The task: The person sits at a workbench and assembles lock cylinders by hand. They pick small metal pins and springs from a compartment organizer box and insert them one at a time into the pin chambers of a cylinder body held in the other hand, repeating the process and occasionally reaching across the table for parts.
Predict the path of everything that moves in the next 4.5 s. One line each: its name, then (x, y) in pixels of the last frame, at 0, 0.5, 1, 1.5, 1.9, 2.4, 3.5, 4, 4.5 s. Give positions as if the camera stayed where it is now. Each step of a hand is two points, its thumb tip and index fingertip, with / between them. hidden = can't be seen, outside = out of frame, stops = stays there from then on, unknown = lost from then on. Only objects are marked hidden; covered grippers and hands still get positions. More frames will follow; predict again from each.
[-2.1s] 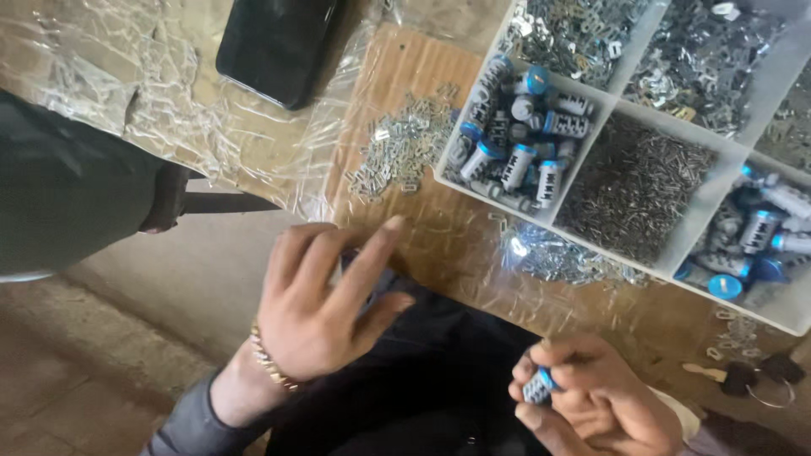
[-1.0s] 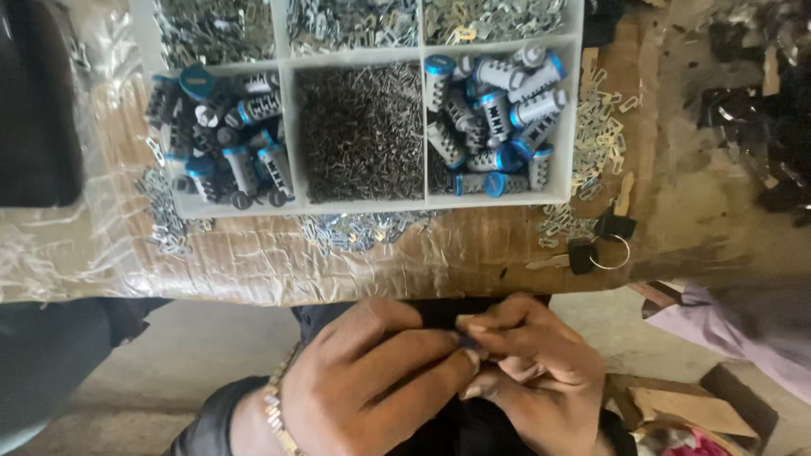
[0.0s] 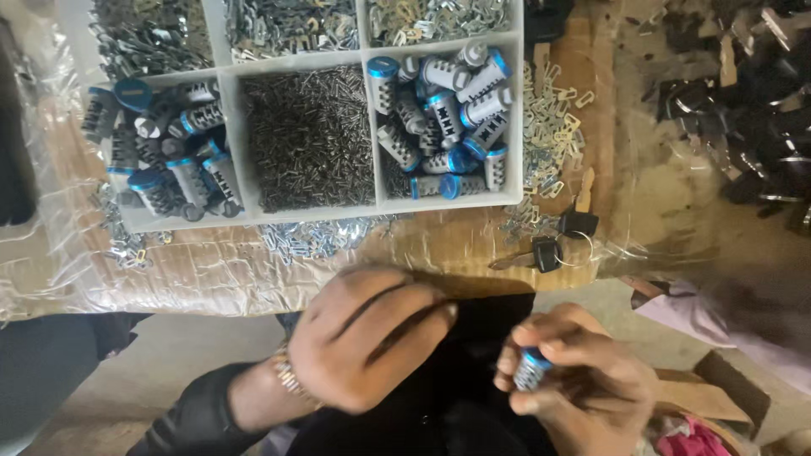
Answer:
grey lock cylinder with blue cap: (532, 369) (465, 348) (409, 344) (393, 332) (415, 342) (446, 361) (460, 335) (398, 343) (373, 344)
left hand: (417, 332)/(441, 311) (423, 371)/(430, 353) (312, 341)/(316, 331) (328, 373)/(312, 343) (341, 322)/(316, 287) (341, 306)/(340, 272) (366, 311)/(357, 271) (331, 376)/(316, 375) (262, 326)/(213, 303)
right hand: (516, 391)/(548, 345) (459, 382)/(469, 338) (407, 368)/(419, 320) (390, 372)/(400, 321) (417, 364)/(426, 319) (441, 393)/(442, 351) (462, 366)/(472, 309) (397, 375)/(399, 325) (374, 370)/(374, 323)

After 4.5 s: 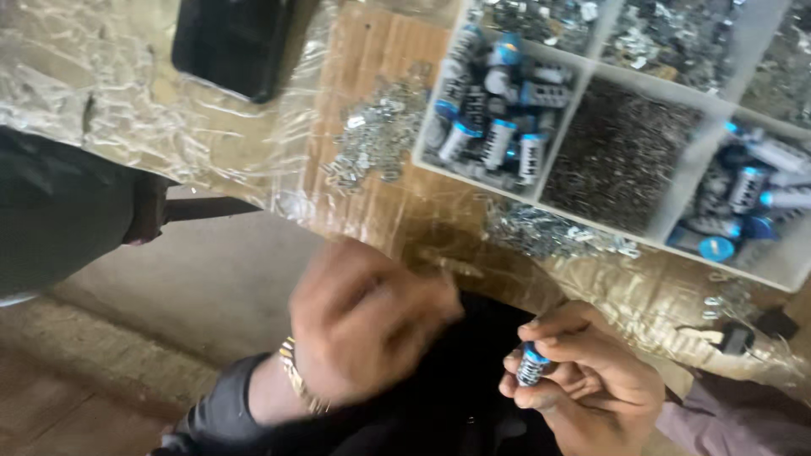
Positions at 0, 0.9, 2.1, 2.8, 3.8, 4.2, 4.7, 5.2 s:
grey lock cylinder with blue cap: (532, 365) (563, 388) (523, 368) hidden (494, 321) (541, 334) (623, 228) outside
pair of black-headed keys on a ring: (753, 332) (753, 332) (753, 332) (753, 332) (442, 288) (543, 328) (670, 198) outside
left hand: (457, 309)/(456, 276) (487, 363)/(492, 359) (399, 277)/(402, 263) outside/(620, 384) (476, 319)/(464, 297) (576, 357)/(559, 329) (657, 280)/(760, 239) (807, 222)/outside
right hand: (518, 388)/(546, 347) (551, 410)/(575, 374) (509, 392)/(536, 340) (573, 440)/(594, 410) (512, 323)/(513, 329) (544, 344)/(532, 326) outside/(670, 393) outside

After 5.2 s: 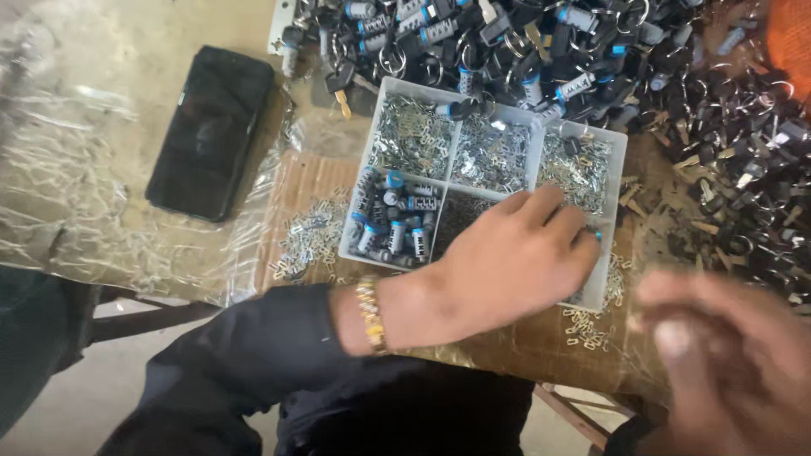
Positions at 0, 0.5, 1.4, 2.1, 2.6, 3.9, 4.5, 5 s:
grey lock cylinder with blue cap: hidden (547, 207) (554, 222) (550, 230) (551, 230) (548, 223) (546, 233) (552, 219)
left hand: (566, 260)/(570, 247) (465, 241)/(462, 234) (504, 240)/(496, 226) (500, 232)/(502, 212) (512, 231)/(509, 221) (508, 232)/(504, 217) (518, 245)/(526, 224) (511, 224)/(501, 213)
right hand: (664, 322)/(661, 276) (564, 214)/(563, 182) (539, 245)/(560, 198) (540, 245)/(569, 206) (543, 244)/(571, 208) (538, 240)/(570, 194) (543, 250)/(562, 217) (541, 229)/(565, 192)

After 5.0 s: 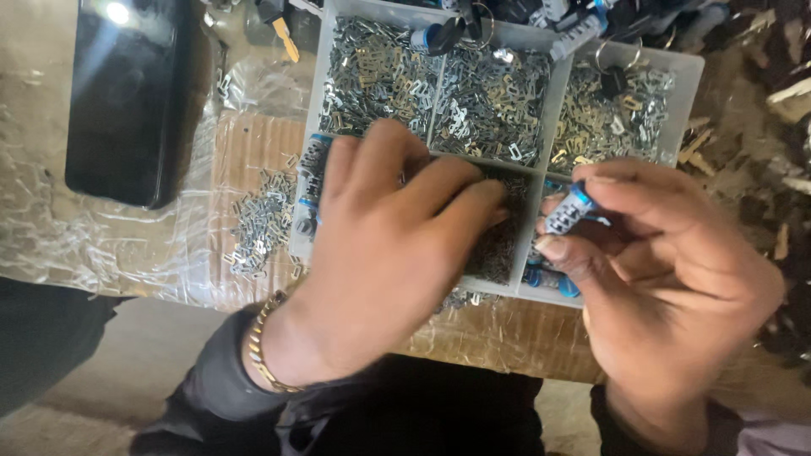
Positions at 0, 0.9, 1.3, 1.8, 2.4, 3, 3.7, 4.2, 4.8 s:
grey lock cylinder with blue cap: (566, 212) (550, 238) (575, 205) (549, 245) (564, 217) (558, 235) (557, 221) (553, 224) (545, 239)
left hand: (508, 212)/(492, 200) (518, 254)/(521, 229) (487, 236)/(499, 205) (516, 249)/(490, 222) (491, 227)/(502, 197) (518, 241)/(490, 212) (490, 232)/(501, 201) (505, 232)/(505, 207) (513, 252)/(490, 227)
right hand: (549, 224)/(589, 170) (549, 253)/(582, 223) (560, 231)/(603, 176) (540, 260)/(573, 224) (552, 239)/(598, 188) (547, 250)/(583, 210) (547, 240)/(591, 187) (545, 241)/(586, 192) (539, 244)/(572, 208)

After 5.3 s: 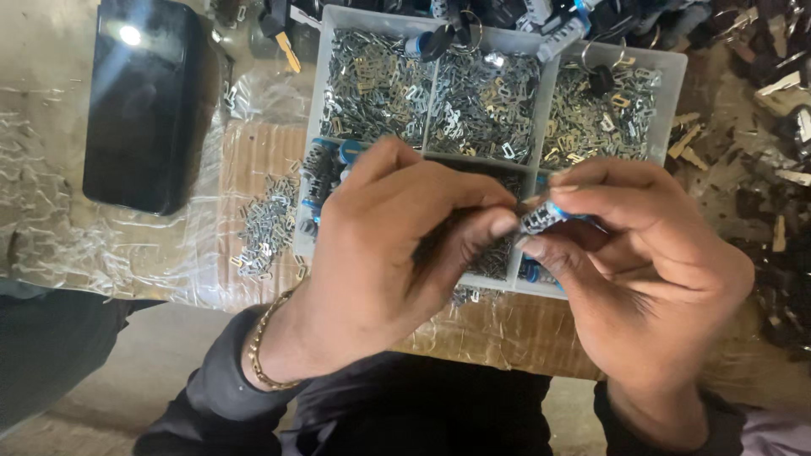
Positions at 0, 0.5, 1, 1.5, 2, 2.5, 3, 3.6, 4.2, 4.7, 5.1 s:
grey lock cylinder with blue cap: (541, 218) (526, 219) (590, 449) (602, 437) (748, 387) (679, 426) (480, 430) (500, 410) (537, 421) (524, 413) (513, 422)
pair of black-headed keys on a ring: hidden hidden hidden hidden (661, 362) (644, 347) stops
left hand: (512, 231)/(502, 202) (468, 200)/(450, 184) outside (565, 382)/(588, 382) (591, 397)/(632, 370) (271, 357)/(271, 355) (387, 378)/(413, 343) (376, 360)/(383, 348) (425, 369)/(439, 361) (509, 421)/(529, 415) (499, 421)/(520, 418)
right hand: (533, 235)/(563, 189) (528, 232)/(551, 180) outside/(605, 444) outside/(623, 433) (711, 393)/(802, 389) (658, 450)/(723, 426) (473, 455)/(493, 411) (488, 438)/(516, 385) (521, 448)/(552, 404) (512, 433)/(530, 393) (507, 445)/(523, 406)

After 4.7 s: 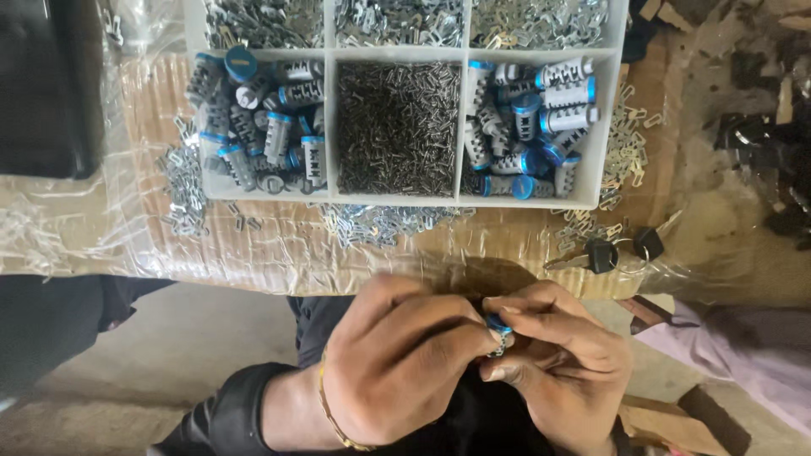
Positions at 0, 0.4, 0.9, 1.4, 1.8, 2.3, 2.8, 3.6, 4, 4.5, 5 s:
grey lock cylinder with blue cap: (499, 336) (487, 346) (590, 360) (615, 375) (514, 346) (461, 340) (336, 369) (419, 320) (368, 344) (460, 347) (489, 341)
left hand: (472, 343)/(486, 332) (460, 344)/(475, 336) (521, 311)/(557, 280) (532, 288)/(545, 233) (401, 303)/(403, 296) (416, 338)/(415, 328) (286, 377)/(275, 336) (370, 341)/(359, 334) (343, 334)/(327, 295) (334, 305)/(335, 293) (452, 341)/(456, 334)
right hand: (489, 358)/(503, 315) (483, 370)/(496, 329) (566, 386)/(599, 342) (596, 407)/(643, 351) (506, 378)/(534, 330) (462, 364)/(478, 317) (342, 390)/(345, 356) (413, 351)/(422, 298) (374, 369)/(370, 322) (454, 370)/(471, 319) (488, 366)/(500, 322)

